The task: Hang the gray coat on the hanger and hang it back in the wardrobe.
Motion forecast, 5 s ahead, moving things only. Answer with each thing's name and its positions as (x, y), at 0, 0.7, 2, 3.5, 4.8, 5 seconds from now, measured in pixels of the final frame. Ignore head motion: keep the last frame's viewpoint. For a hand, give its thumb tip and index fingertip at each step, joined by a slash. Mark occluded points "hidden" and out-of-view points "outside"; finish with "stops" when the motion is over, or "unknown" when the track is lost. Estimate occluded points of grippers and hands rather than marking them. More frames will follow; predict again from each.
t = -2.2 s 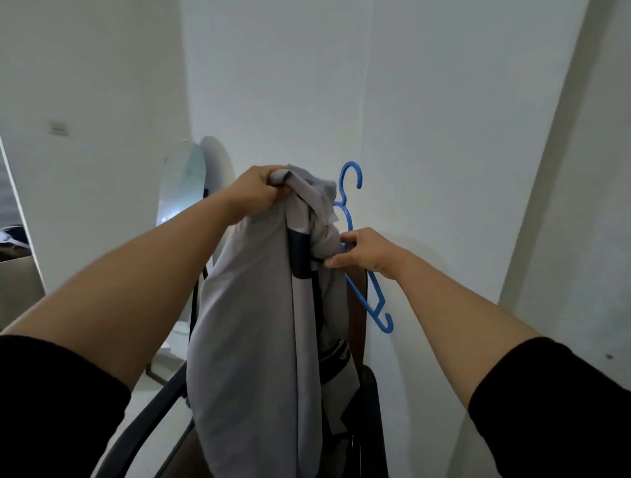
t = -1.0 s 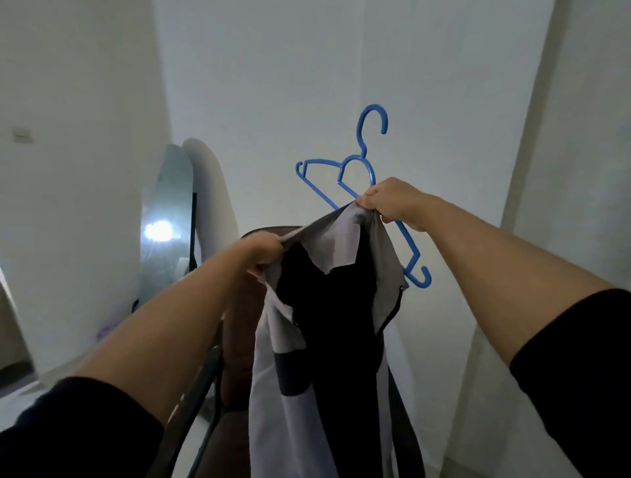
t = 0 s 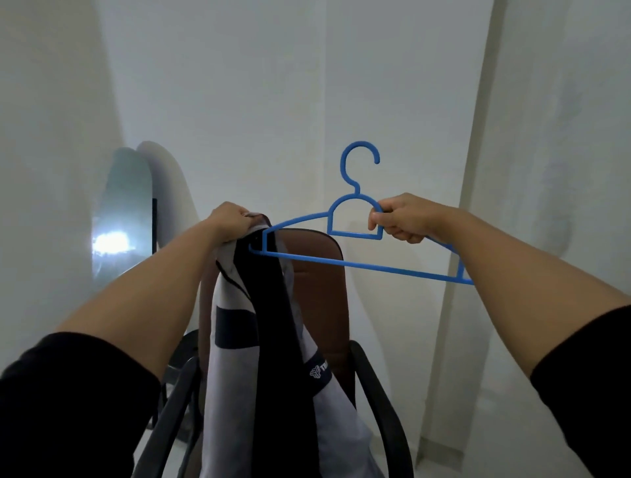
gray coat with navy stripe: (274, 355) (257, 289) (291, 339) (291, 334) (319, 330) (327, 332)
blue plastic hanger: (355, 222) (323, 190) (298, 220) (297, 210) (320, 205) (333, 207)
left hand: (262, 217)/(256, 227) (329, 134)/(320, 143) (277, 183)/(278, 178) (298, 182)/(286, 180) (343, 172)/(340, 144) (359, 171)/(358, 141)
right hand: (373, 215)/(371, 230) (330, 181)/(333, 194) (325, 246)/(352, 240) (386, 198)/(377, 203) (383, 209)/(394, 227) (393, 205)/(399, 220)

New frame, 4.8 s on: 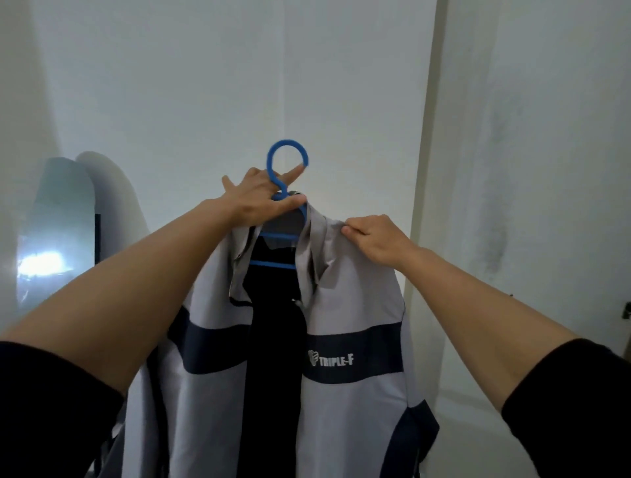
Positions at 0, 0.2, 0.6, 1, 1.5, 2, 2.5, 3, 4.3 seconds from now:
gray coat with navy stripe: (286, 350) (298, 348) (414, 314) outside outside outside outside outside outside
blue plastic hanger: (284, 222) (296, 224) (391, 203) (522, 184) outside outside outside outside outside
left hand: (305, 190)/(302, 162) (321, 189)/(319, 160) (357, 216)/(349, 200) (467, 177)/(450, 176) (616, 220)/(610, 156) (600, 212)/(625, 159) (630, 182)/outside outside outside
right hand: (345, 225)/(356, 242) (355, 221)/(360, 236) (460, 208)/(463, 223) (530, 206)/(549, 152) outside outside outside outside outside

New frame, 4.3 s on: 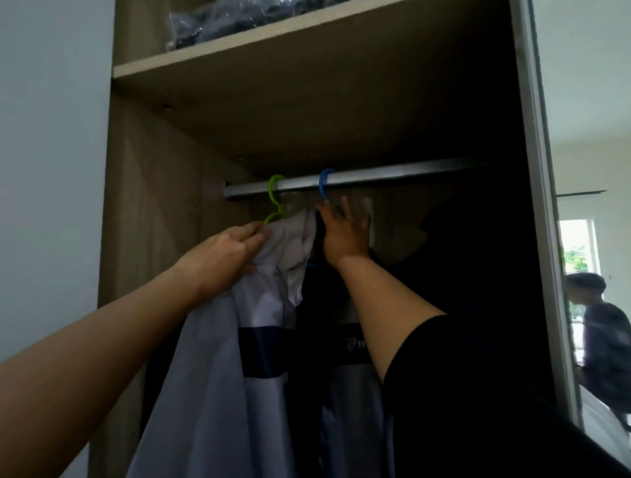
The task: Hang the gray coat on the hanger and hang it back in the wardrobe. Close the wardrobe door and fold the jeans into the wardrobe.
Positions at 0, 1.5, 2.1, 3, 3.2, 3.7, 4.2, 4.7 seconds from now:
white wardrobe door: (49, 207) (49, 207) outside hidden hidden outside hidden hidden

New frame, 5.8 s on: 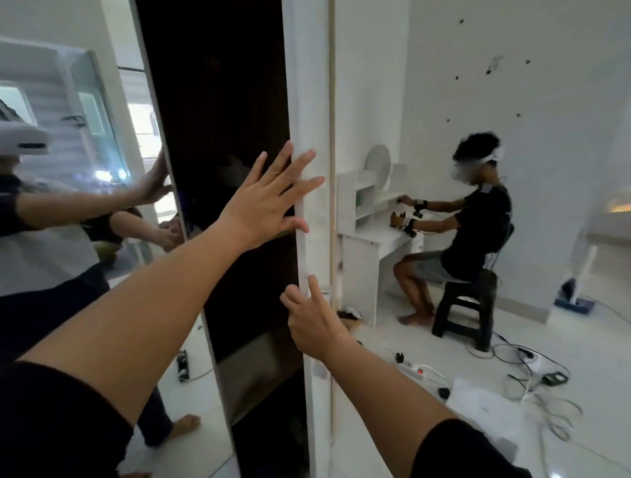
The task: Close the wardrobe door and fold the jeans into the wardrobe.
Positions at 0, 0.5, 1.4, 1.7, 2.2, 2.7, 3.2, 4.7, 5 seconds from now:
white wardrobe door: (312, 237) (397, 239) (417, 211) (424, 211) (428, 201) hidden hidden hidden hidden
left hand: (309, 226)/(319, 175) (445, 206)/(462, 178) (413, 182)/(425, 153) (347, 213)/(341, 182) (291, 278)/(268, 233) unknown
right hand: (289, 325)/(298, 314) (438, 312)/(423, 280) (454, 249)/(444, 225) (414, 226)/(406, 202) (360, 233)/(351, 202) (252, 420)/(198, 360) unknown

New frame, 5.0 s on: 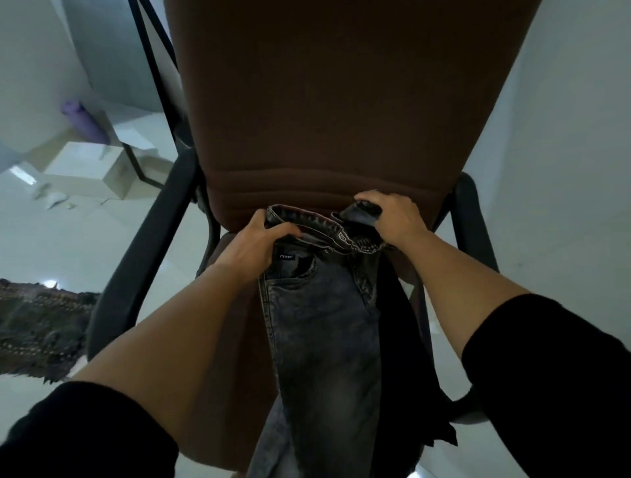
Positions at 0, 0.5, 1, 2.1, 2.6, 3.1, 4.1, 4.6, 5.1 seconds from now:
left hand: (274, 240)/(302, 225) outside unknown
right hand: (378, 215)/(354, 194) outside unknown

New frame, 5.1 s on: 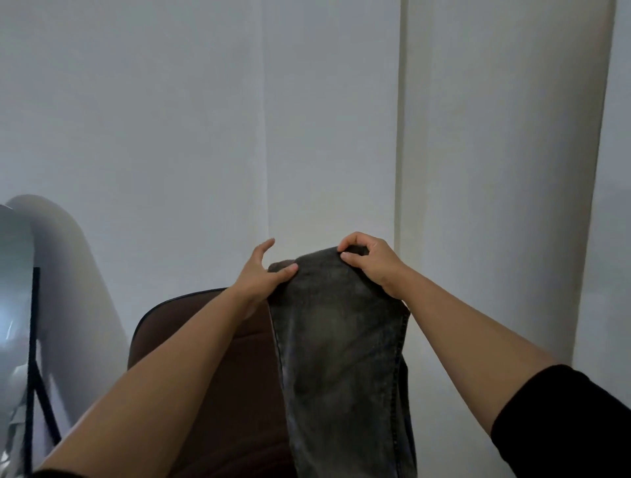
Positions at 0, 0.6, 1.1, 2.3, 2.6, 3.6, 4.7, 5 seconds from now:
dark gray jeans: (340, 360) (323, 351) (294, 353) (360, 368) (327, 366) (328, 449) outside outside
left hand: (300, 263)/(277, 238) (295, 267)/(267, 233) (288, 232)/(285, 214) (328, 287)/(300, 255) (330, 259)/(321, 230) (284, 333)/(284, 316) (282, 450)/(279, 434) (275, 416)/(274, 405)
right hand: (342, 254)/(337, 252) (354, 221)/(353, 205) (345, 281)/(357, 247) (358, 243)/(357, 236) (363, 290)/(376, 270) (361, 348)/(350, 322) (331, 437)/(331, 430) (322, 409)/(321, 404)

